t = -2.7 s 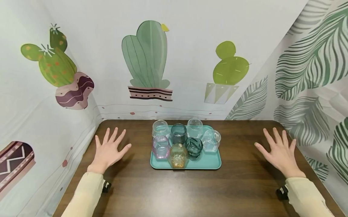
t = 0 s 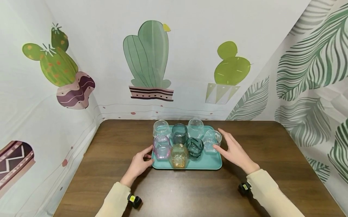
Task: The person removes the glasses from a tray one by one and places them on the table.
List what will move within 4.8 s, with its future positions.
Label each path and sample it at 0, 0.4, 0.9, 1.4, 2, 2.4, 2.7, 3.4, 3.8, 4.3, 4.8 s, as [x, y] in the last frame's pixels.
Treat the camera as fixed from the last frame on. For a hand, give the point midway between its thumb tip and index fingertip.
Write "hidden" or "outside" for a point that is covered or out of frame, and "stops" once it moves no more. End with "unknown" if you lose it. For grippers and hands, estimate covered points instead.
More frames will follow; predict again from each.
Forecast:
clear faceted glass: [212, 142] [212, 141] [212, 141] [217, 137] [229, 131] [238, 128] [243, 127] [258, 125] [266, 124] stops
right hand: [217, 138] [215, 138] [214, 139] [220, 134] [235, 128] [243, 126] [247, 125] [263, 122] [272, 122] stops

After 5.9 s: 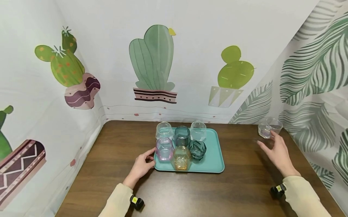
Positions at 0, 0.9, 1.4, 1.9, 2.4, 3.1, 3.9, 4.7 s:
dark green twisted glass: [197, 150] [197, 150] [197, 150] [197, 150] [197, 150] [197, 150] [205, 151] [220, 145]
right hand: [268, 137] [243, 143] [229, 147] [213, 150] [202, 150] [199, 149] [206, 150] [224, 144]

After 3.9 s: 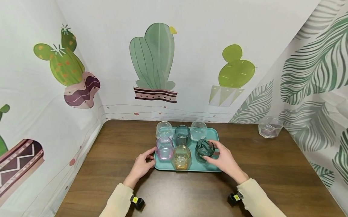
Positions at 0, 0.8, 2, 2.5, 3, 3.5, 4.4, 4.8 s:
dark green twisted glass: [205, 151] [221, 145] [248, 135] [253, 130] stops
right hand: [207, 150] [224, 144] [253, 131] [258, 128] [257, 127] [255, 127] [258, 128] [261, 129]

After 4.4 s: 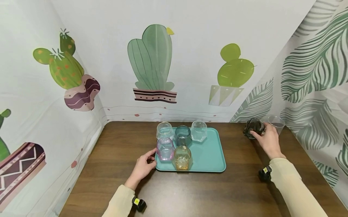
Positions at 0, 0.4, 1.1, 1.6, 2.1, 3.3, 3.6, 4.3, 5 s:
amber faceted glass: [183, 158] [183, 158] [183, 158] [183, 158] [183, 158] [183, 158] [182, 158] [183, 158] [191, 158]
right hand: [259, 127] [262, 128] [251, 136] [241, 142] [226, 148] [191, 155] [186, 157] [183, 156] [191, 156]

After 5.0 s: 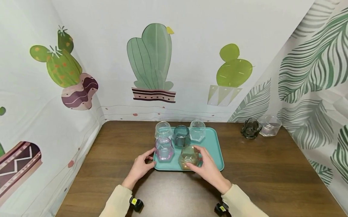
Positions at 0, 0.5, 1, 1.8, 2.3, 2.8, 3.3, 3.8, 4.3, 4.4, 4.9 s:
amber faceted glass: [189, 158] [199, 157] [210, 154] [224, 145] [230, 140] [234, 134] [235, 130] stops
right hand: [190, 156] [202, 154] [212, 151] [228, 143] [234, 138] [237, 131] [239, 126] stops

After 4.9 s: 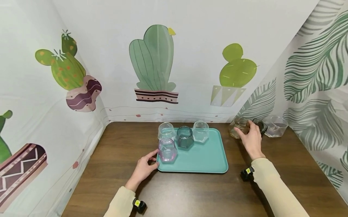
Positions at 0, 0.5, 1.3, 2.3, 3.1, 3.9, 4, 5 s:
right hand: [244, 125] [246, 125] [242, 131] [214, 133] [205, 129] [202, 128] [202, 128] [206, 133]

